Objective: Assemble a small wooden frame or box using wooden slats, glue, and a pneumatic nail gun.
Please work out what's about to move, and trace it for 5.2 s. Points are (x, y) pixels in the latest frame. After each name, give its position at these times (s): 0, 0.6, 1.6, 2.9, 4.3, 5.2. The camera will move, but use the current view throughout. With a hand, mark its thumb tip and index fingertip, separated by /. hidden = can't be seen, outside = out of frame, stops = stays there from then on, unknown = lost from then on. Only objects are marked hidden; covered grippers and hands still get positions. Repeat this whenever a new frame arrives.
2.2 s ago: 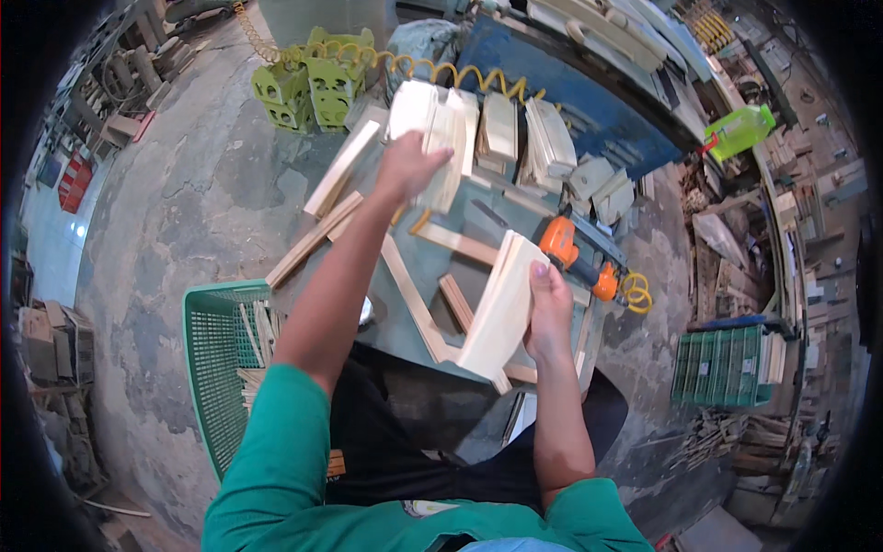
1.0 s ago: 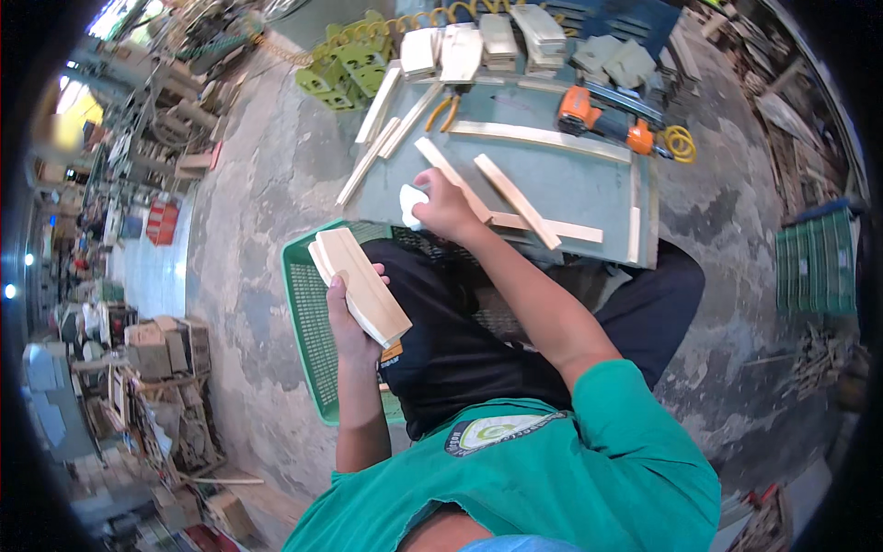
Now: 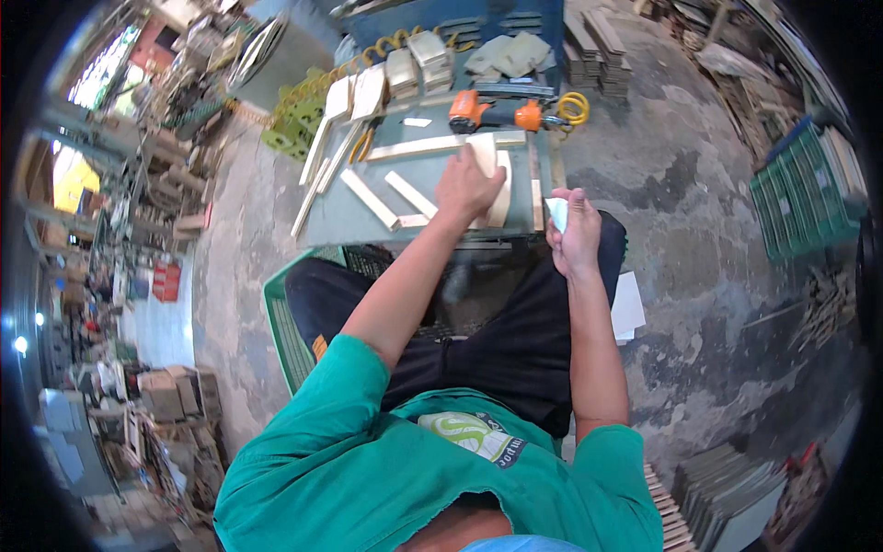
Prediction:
curved wooden side panel: (481, 163) (423, 268) (408, 281) (390, 269) (423, 275) (427, 273)
white glue pouch: (556, 213) (521, 245) (468, 276) (481, 284) stops
left hand: (503, 173)/(466, 151) (400, 280)/(442, 221) (426, 342)/(440, 252) (397, 331)/(401, 220) (449, 315)/(430, 234) (444, 297)/(433, 237)
right hand: (579, 189)/(552, 195) (502, 239)/(508, 224) (430, 272)/(443, 256) (451, 278)/(458, 269) (453, 269)/(466, 259) (452, 275)/(456, 265)

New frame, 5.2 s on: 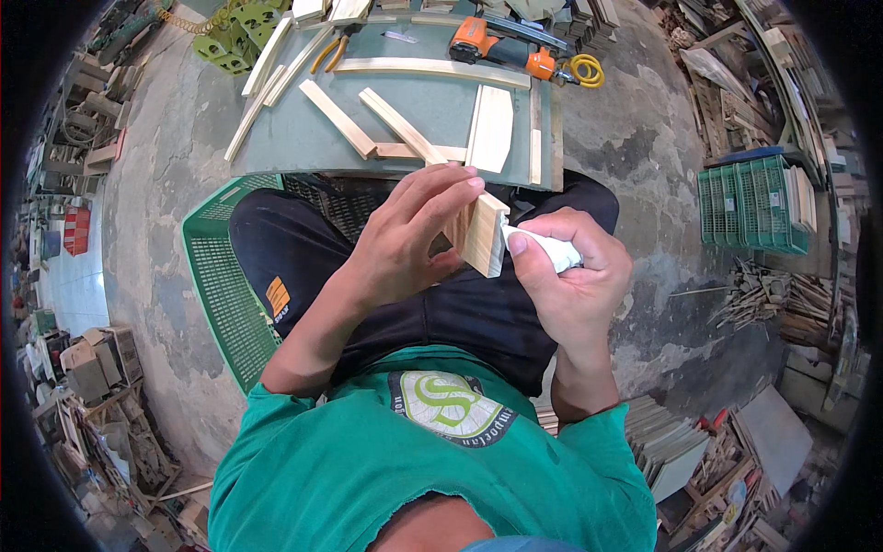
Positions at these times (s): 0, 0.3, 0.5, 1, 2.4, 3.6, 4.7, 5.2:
curved wooden side panel: (480, 232) (481, 228) (448, 197) (417, 196) (314, 151) (326, 144) stops
curved wooden side panel: (490, 128) (490, 128) (490, 128) (490, 128) (490, 128) (503, 111) (449, 265) (444, 246)
white glue pouch: (546, 250) (545, 252) (557, 241) (521, 264) (523, 252) (569, 263) (530, 248) (526, 257)
left hand: (455, 251)/(482, 185) (453, 249)/(480, 181) (457, 242)/(443, 160) (335, 157)/(407, 145) (298, 134)/(310, 128) (480, 97)/(483, 88) (437, 332)/(466, 231) (431, 336)/(462, 195)
right hand: (516, 240)/(523, 230) (514, 242)/(520, 233) (527, 234)/(536, 227) (489, 256)/(500, 246) (542, 224)/(519, 227) (580, 257)/(570, 243) (495, 246)/(508, 222) (494, 246)/(500, 238)

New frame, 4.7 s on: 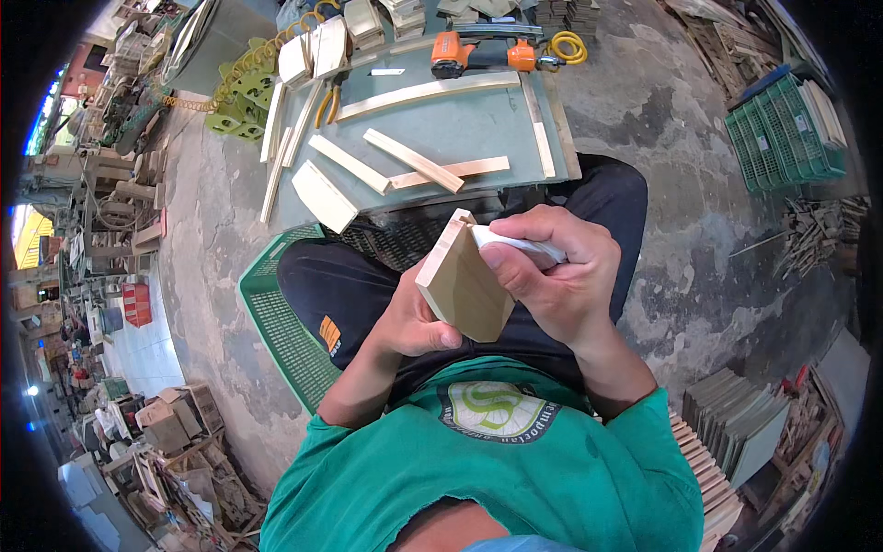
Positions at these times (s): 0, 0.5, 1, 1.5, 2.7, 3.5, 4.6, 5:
curved wooden side panel: (464, 280) (451, 266) (433, 256) (420, 249) (426, 227) (470, 311) (492, 194) (500, 145)
white glue pouch: (521, 248) (524, 258) (532, 265) (542, 269) (540, 274) (575, 264) (596, 254) (603, 273)
left hand: (455, 346)/(476, 244) (444, 351)/(459, 212) (417, 361)/(441, 186) (386, 342)/(408, 168) (337, 209)/(424, 174) (407, 365)/(507, 302) (477, 155)/(499, 157) (478, 119)/(464, 124)
right hand: (483, 255)/(495, 228) (486, 256)/(495, 245) (499, 260)/(508, 256) (516, 262)/(524, 265) (509, 269)/(517, 264) (546, 290)/(550, 274) (593, 230)/(591, 238) (608, 247)/(598, 248)

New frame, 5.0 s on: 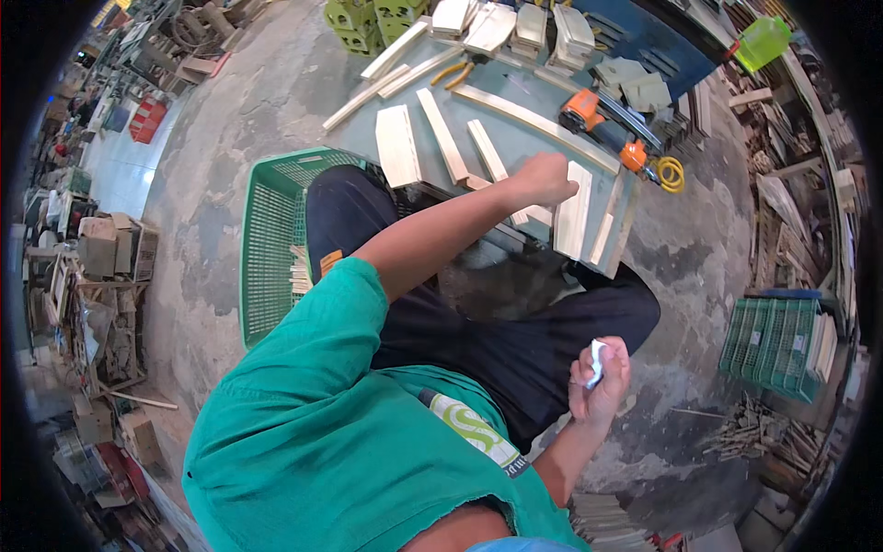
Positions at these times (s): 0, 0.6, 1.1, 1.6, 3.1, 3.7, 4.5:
white glue pouch: (595, 363) (575, 328) (555, 313) (561, 300) (566, 308) (543, 316) (559, 325)
grooved wooden slat: (443, 135) (433, 133) (448, 126) (454, 179) (517, 274) (507, 236) (527, 151)
left hand: (569, 178)/(552, 172) (434, 126)/(413, 113) (438, 113)/(446, 109) (451, 164)/(457, 143) (505, 313)/(526, 276) (501, 273)/(522, 224) (525, 133)/(525, 134)
right hand: (611, 346)/(601, 342) (601, 309)/(580, 307) (577, 294)/(559, 293) (595, 294)/(569, 273) (549, 292)/(551, 295) (527, 304)/(531, 308) (551, 312)/(546, 315)

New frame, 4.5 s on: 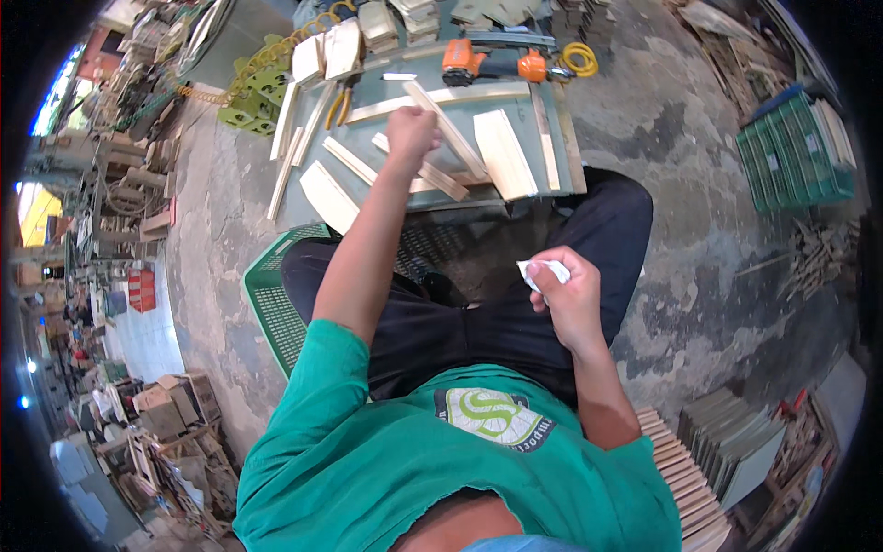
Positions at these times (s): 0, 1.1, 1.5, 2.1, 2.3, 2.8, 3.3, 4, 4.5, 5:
white glue pouch: (546, 272) (547, 228) (520, 241) (508, 260) (509, 271) (526, 287) (553, 264) (550, 262) (527, 251) (471, 186)
grooved wooden slat: (350, 161) (378, 210) (460, 262) (462, 257) (438, 235) (414, 218) (427, 146) (425, 128) stops
thick wooden slat: (430, 172) (430, 172) (430, 172) (430, 172) (430, 172) (430, 172) (430, 172) (429, 175) (363, 175) (363, 165)
thin flat wooden slat: (448, 181) (448, 181) (448, 181) (448, 181) (448, 181) (448, 181) (448, 181) (448, 181) (448, 181) (468, 196)
left hand: (429, 115)/(431, 116) (371, 180)/(399, 180) (458, 274)/(480, 247) (462, 279)/(478, 246) (449, 266)/(467, 228) (394, 237)/(428, 186) (407, 122)/(418, 119) (418, 151)/(388, 145) (373, 148)/(360, 136) (462, 211)/(462, 203)
right hand: (530, 264)/(530, 268) (537, 223)/(527, 213) (489, 242)/(495, 221) (483, 257)/(488, 248) (485, 266)/(493, 266) (509, 283)/(514, 283) (542, 256)/(538, 257) (537, 248)/(535, 247) (522, 249)/(520, 227) (469, 177)/(463, 171)

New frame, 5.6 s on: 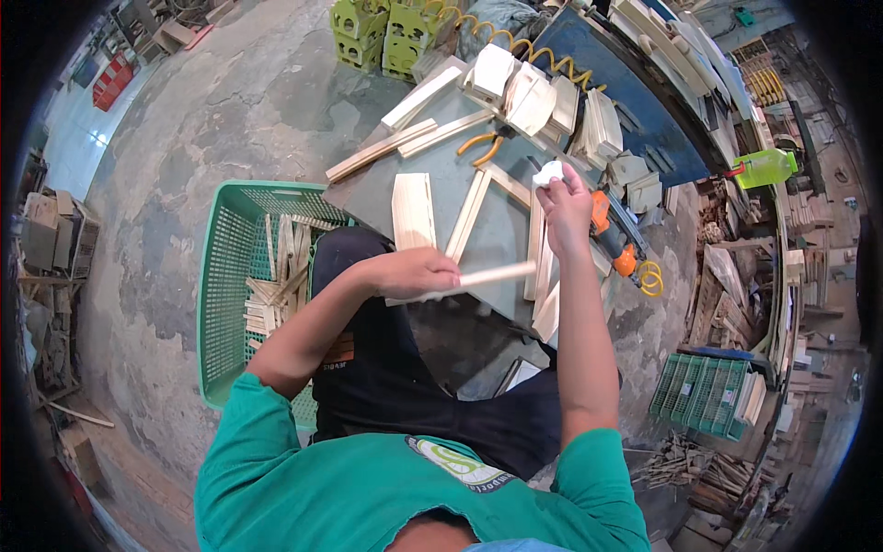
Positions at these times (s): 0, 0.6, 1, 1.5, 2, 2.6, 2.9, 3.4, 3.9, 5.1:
white glue pouch: (549, 174) (519, 164) stops
thin flat wooden slat: (462, 282) (444, 122) hidden hidden hidden hidden (425, 135) stops
square plywood sheet, white on one face: hidden hidden (533, 393) (514, 372) (515, 374) (510, 367) (546, 384) (627, 419) (568, 339) (578, 345)
left hand: (455, 284)/(448, 293) (420, 138)/(414, 123) (292, 176)/(279, 175) (438, 50)/(417, 41) (491, 39)/(472, 28) (384, 85)/(367, 84) (305, 203)/(299, 208) (390, 241)/(391, 233) (543, 346)/(550, 324) (432, 227)/(391, 183)
right hand: (555, 175)/(559, 163) (625, 354)/(620, 360) (526, 432)/(519, 432) (495, 390)/(487, 397) (497, 396)/(497, 407) (523, 391)/(525, 390) (482, 429)/(495, 418) (613, 449)/(620, 444) (614, 421)/(616, 415) (600, 395)/(601, 384)

